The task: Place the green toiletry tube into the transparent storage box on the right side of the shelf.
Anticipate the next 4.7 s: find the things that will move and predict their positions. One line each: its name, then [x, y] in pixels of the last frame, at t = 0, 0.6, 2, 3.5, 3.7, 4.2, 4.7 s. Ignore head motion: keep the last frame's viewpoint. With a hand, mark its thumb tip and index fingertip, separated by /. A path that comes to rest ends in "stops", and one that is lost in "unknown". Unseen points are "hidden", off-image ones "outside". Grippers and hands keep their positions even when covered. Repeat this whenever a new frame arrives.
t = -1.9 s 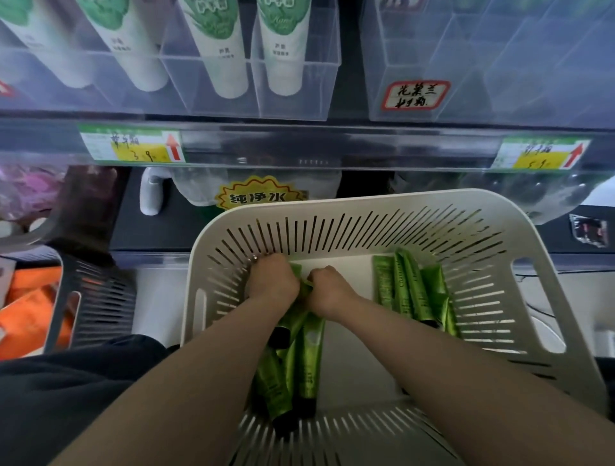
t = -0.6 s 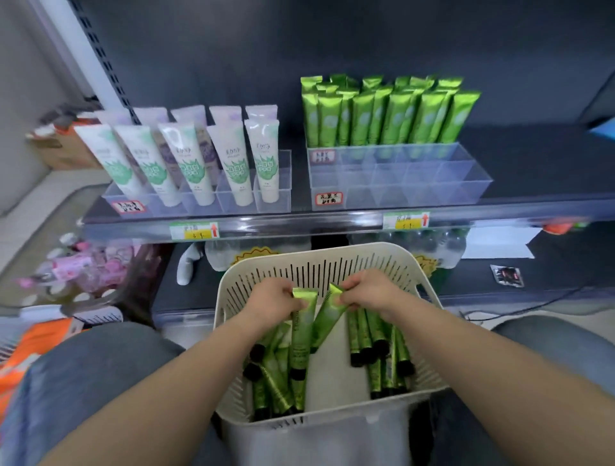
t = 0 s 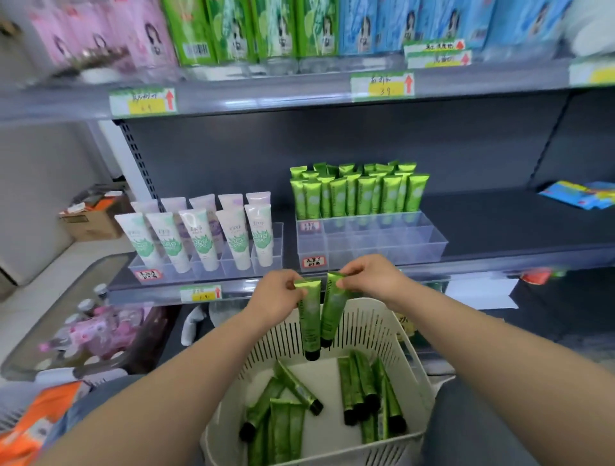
green toiletry tube: [309, 319] [311, 235] [302, 215] [300, 210] stops
green toiletry tube: [332, 309] [336, 229] [314, 214] stops
left hand: [305, 289]/[306, 291] [305, 206]/[305, 206] [295, 191]/[298, 187] [302, 230]/[302, 193] [305, 253]/[301, 211] [296, 325]/[287, 284] [283, 384]/[274, 360]
right hand: [336, 286]/[335, 278] [340, 202]/[340, 196] [313, 197]/[310, 193] [309, 237]/[313, 194] [307, 260]/[311, 211] [306, 332]/[312, 281] [299, 396]/[302, 364]

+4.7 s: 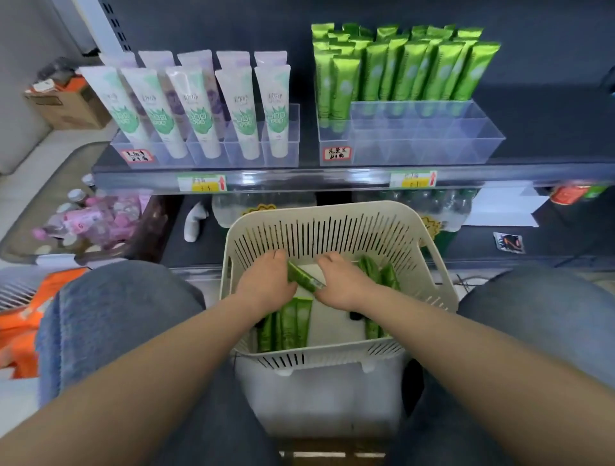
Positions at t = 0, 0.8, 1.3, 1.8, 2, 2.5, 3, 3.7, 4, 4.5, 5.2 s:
green toiletry tube: [289, 325] [289, 325] [290, 322] [289, 320] [292, 320] [296, 317] [315, 294] [363, 239] [388, 186] [395, 96] [376, 50]
green toiletry tube: [303, 322] [303, 322] [301, 320] [305, 315] [306, 313] [311, 314] [332, 303] [387, 243] [414, 196] [420, 108] [399, 47]
left hand: [297, 281]/[286, 258] [296, 297]/[296, 297] [294, 295]/[295, 295] [287, 293]/[290, 293] [294, 298]/[296, 291] [293, 295]/[290, 294] [302, 278]/[308, 272] [348, 205]/[355, 201] [368, 150]/[377, 149] [382, 58]/[392, 47] [367, 19]/[377, 6]
right hand: [314, 293]/[316, 264] [303, 314]/[307, 309] [301, 308]/[299, 298] [310, 302]/[309, 298] [309, 301]/[309, 296] [313, 301]/[309, 294] [328, 287]/[324, 278] [380, 210]/[372, 207] [410, 161]/[400, 162] [423, 72]/[413, 71] [410, 11]/[403, 5]

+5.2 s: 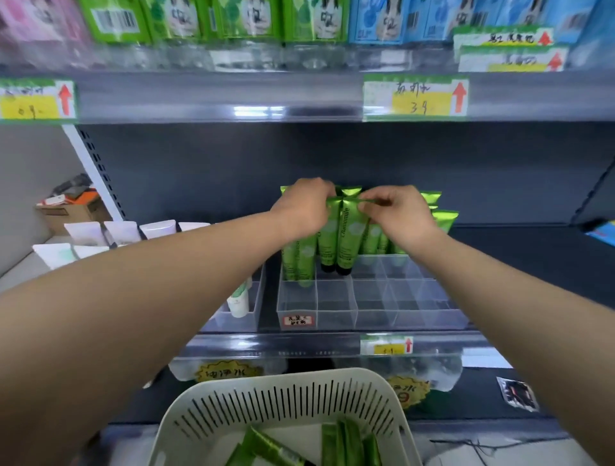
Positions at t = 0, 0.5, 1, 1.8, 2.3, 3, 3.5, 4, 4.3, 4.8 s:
green toiletry tube: [329, 235] [327, 247] [324, 258] stops
green toiletry tube: [350, 235] [343, 249] [341, 255] stops
green toiletry tube: [240, 456] [240, 456] [240, 456] [240, 456] [240, 456] [240, 456] [240, 456] [240, 456] outside outside
left hand: [321, 203]/[332, 188] [323, 213]/[335, 200] [323, 226]/[332, 211] [311, 213]/[329, 207] [296, 235]/[316, 219] [271, 375]/[295, 338] [248, 443]/[264, 406] [242, 463]/[246, 461] [246, 452]/[243, 463] [250, 448]/[249, 443]
right hand: [359, 202]/[353, 197] [348, 221]/[343, 218] [346, 229]/[340, 226] [351, 218]/[341, 212] [334, 248]/[331, 219] [295, 405]/[293, 351] [284, 465]/[281, 415] outside/[258, 461] outside outside

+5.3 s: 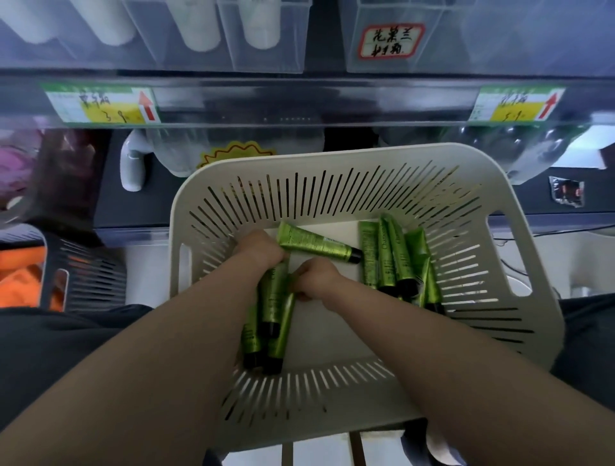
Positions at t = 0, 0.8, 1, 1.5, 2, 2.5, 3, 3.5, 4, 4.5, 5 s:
green toiletry tube: [273, 298] [311, 288] [324, 288] [391, 247] [540, 138] outside outside outside outside outside outside
green toiletry tube: [280, 334] [342, 304] [366, 303] [475, 277] outside outside outside outside outside outside outside
left hand: [287, 255]/[274, 251] [323, 250]/[319, 259] [335, 250]/[331, 264] [411, 183]/[409, 186] outside/[584, 56] outside outside outside outside outside outside
right hand: [288, 290]/[292, 288] [341, 272]/[338, 262] [363, 264]/[361, 257] [464, 199]/[462, 194] outside outside outside outside outside outside outside

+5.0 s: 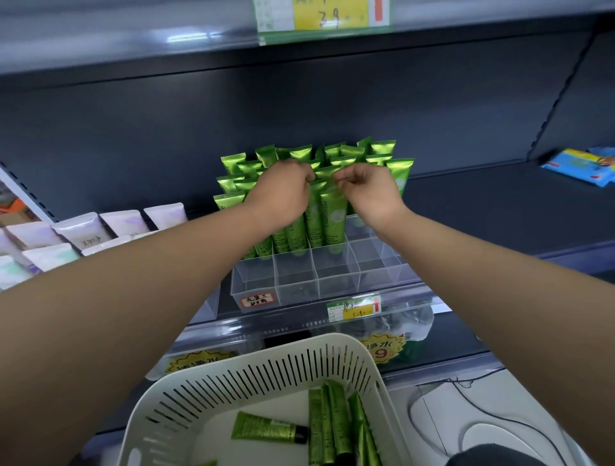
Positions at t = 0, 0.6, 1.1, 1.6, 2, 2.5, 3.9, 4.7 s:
green toiletry tube: [270, 429] [270, 429] [270, 429] [270, 429] [270, 429] [256, 425] [278, 422] [248, 414]
left hand: [301, 178]/[310, 172] [278, 238]/[284, 222] [240, 366]/[250, 345] [207, 426]/[215, 407] [213, 445]/[218, 433] [210, 464]/[212, 456] [203, 458]/[206, 455] [214, 461]/[214, 465]
right hand: [344, 181]/[333, 178] [333, 222]/[320, 209] [289, 361]/[278, 344] [273, 418]/[264, 398] [268, 418]/[263, 402] [261, 426]/[259, 417] [245, 423]/[245, 419] [238, 413]/[240, 412]

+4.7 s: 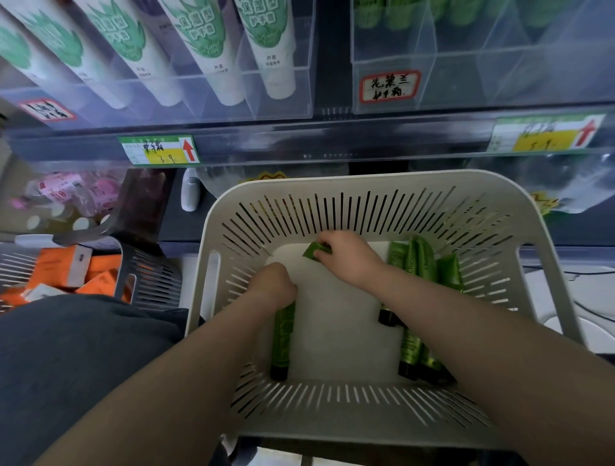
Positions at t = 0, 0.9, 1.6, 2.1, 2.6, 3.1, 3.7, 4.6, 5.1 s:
green toiletry tube: [283, 338] [289, 356] [288, 387] [335, 366] [403, 336] outside hidden outside outside
green toiletry tube: [322, 253] [367, 292] [402, 324] [423, 340] [462, 301] outside hidden outside outside
left hand: [288, 285]/[287, 288] [301, 310]/[298, 310] [304, 334]/[308, 326] [300, 367]/[306, 357] [388, 281]/[386, 279] [613, 22]/outside unknown
right hand: [316, 249]/[317, 248] [357, 258]/[351, 256] [397, 285]/[387, 277] [417, 294]/[407, 298] [465, 244]/[453, 246] outside unknown

